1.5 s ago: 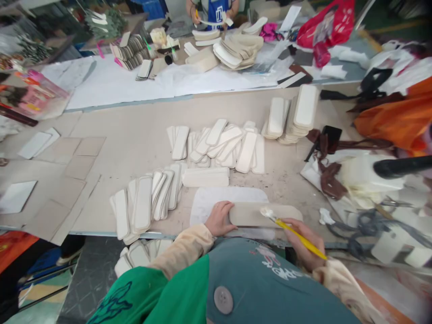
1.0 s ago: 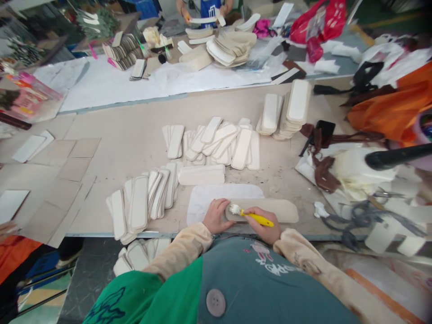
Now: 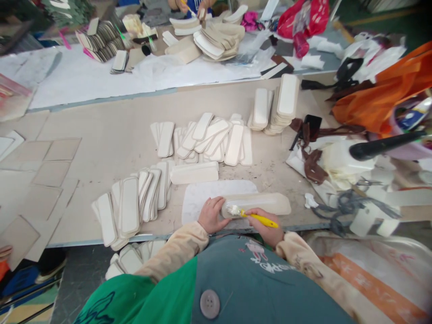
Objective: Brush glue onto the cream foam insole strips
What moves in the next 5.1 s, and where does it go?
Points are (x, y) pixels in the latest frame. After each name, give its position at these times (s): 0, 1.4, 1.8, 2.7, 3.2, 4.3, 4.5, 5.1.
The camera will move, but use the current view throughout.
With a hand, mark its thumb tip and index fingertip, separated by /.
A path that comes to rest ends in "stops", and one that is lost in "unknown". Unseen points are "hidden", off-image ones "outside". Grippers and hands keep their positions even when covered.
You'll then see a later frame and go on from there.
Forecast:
yellow-handled glue brush: (255, 217) (257, 223) (299, 218) (254, 211) (301, 216) hidden hidden (277, 213)
left hand: (230, 220)/(226, 200) (230, 219)/(227, 200) (230, 219)/(226, 200) (230, 219)/(227, 200) (230, 219)/(226, 200) (177, 182)/(172, 180) (173, 181)/(172, 182) (185, 184)/(182, 175)
right hand: (250, 217)/(246, 216) (253, 224)/(247, 220) (294, 216)/(292, 214) (250, 211)/(246, 210) (295, 216)/(292, 209) unknown

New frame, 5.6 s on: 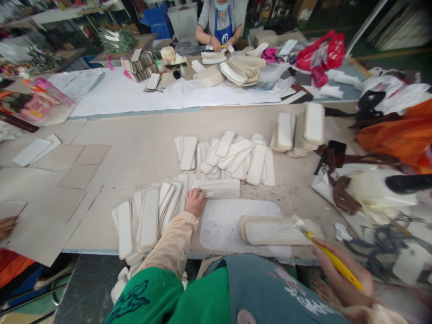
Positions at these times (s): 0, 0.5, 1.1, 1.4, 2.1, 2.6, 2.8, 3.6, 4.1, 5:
yellow-handled glue brush: (325, 251) (348, 245) (366, 266) (348, 244) (331, 235) (329, 232) (329, 231) (341, 243) (314, 230) (329, 226)
cream foam strip: (217, 187) (249, 213) (299, 251) (291, 236) (285, 233) (282, 233) (282, 233) (288, 234) (279, 234) (285, 234)
left hand: (206, 198)/(205, 196) (236, 225)/(234, 216) (266, 252)/(257, 246) (253, 234)/(247, 224) (253, 234)/(247, 226) (252, 232)/(250, 223) (252, 232)/(251, 223) (256, 233)/(255, 228) (252, 227)/(254, 222) (254, 237)/(251, 225)
right hand: (318, 251)/(316, 241) (334, 250)/(338, 241) (348, 261)/(359, 263) (332, 242)/(337, 243) (319, 234)/(320, 234) (318, 232)/(318, 232) (318, 234)/(317, 231) (326, 246)/(331, 241) (307, 239)/(308, 232) (313, 233)/(318, 225)

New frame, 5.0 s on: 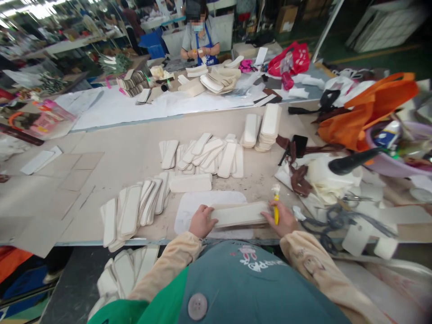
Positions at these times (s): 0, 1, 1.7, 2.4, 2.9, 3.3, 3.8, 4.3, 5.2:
yellow-handled glue brush: (276, 205) (280, 210) (285, 202) (312, 202) (284, 176) (270, 174) (267, 172) (264, 171) (258, 163)
beige rounded insole strip: (240, 214) (241, 214) (243, 213) (264, 202) (239, 209) (236, 207) (233, 210) (233, 211) (232, 201)
cream foam strip: (240, 215) (240, 215) (245, 213) (267, 202) (242, 209) (238, 207) (236, 209) (235, 210) (234, 201)
left hand: (216, 220)/(214, 211) (215, 219)/(215, 215) (217, 233)/(220, 215) (215, 213)/(214, 203) (228, 218)/(228, 216) (226, 221)/(230, 221) (225, 228)/(231, 227) (225, 228)/(231, 228) (224, 229)/(229, 223)
right hand: (264, 213)/(269, 205) (268, 212)/(274, 213) (271, 200)/(280, 198) (290, 198)/(307, 196) (266, 178)/(279, 175) (252, 178)/(266, 172) (248, 175)/(262, 172) (247, 174)/(258, 173) (242, 164)/(255, 163)

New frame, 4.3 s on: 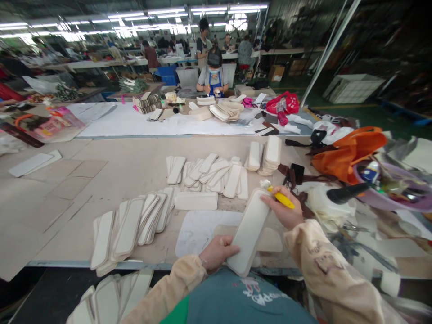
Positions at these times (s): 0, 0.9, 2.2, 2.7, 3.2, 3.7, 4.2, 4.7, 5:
yellow-handled glue brush: (278, 195) (273, 187) hidden hidden hidden (286, 243) (296, 249) (244, 239) (246, 238)
beige rounded insole strip: (248, 232) (247, 222) (193, 183) (184, 175) (178, 169) stops
cream foam strip: (248, 232) (247, 222) (193, 183) (184, 175) (178, 169) stops
beige rounded insole strip: (263, 239) (263, 239) (263, 239) (263, 239) (263, 239) (250, 238) (252, 237) (249, 234) (249, 234)
left hand: (243, 250)/(246, 251) (240, 252)/(242, 246) (185, 181)/(189, 187) unknown
right hand: (263, 196)/(272, 196) (258, 187)/(268, 187) unknown

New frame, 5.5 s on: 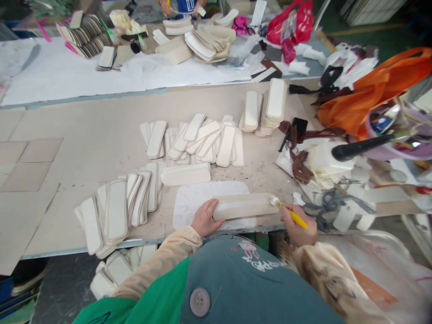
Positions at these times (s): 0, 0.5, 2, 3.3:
yellow-handled glue brush: (290, 212) (239, 222) (248, 216) (256, 224)
right hand: (283, 209)/(282, 208) (235, 223)/(232, 222) (240, 213)/(238, 216) (254, 222)/(250, 221)

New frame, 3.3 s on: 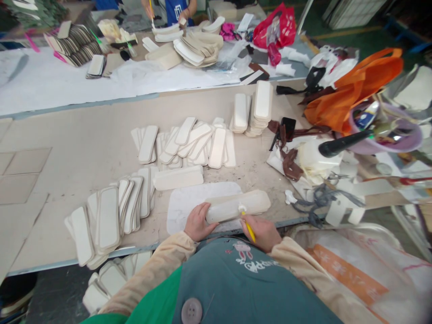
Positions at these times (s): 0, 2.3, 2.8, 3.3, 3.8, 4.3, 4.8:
yellow-handled glue brush: (247, 224) (276, 207) (273, 200) (286, 214) (286, 216) (272, 200) (269, 199)
cream foam strip: (178, 177) hidden hidden (234, 217) (242, 215) (237, 206) (236, 206)
right hand: (245, 222)/(242, 222) (269, 205)/(266, 202) (258, 212)/(262, 201) (270, 218)/(278, 216) (274, 217)/(280, 215) (264, 201)/(267, 199) (262, 200)/(265, 198)

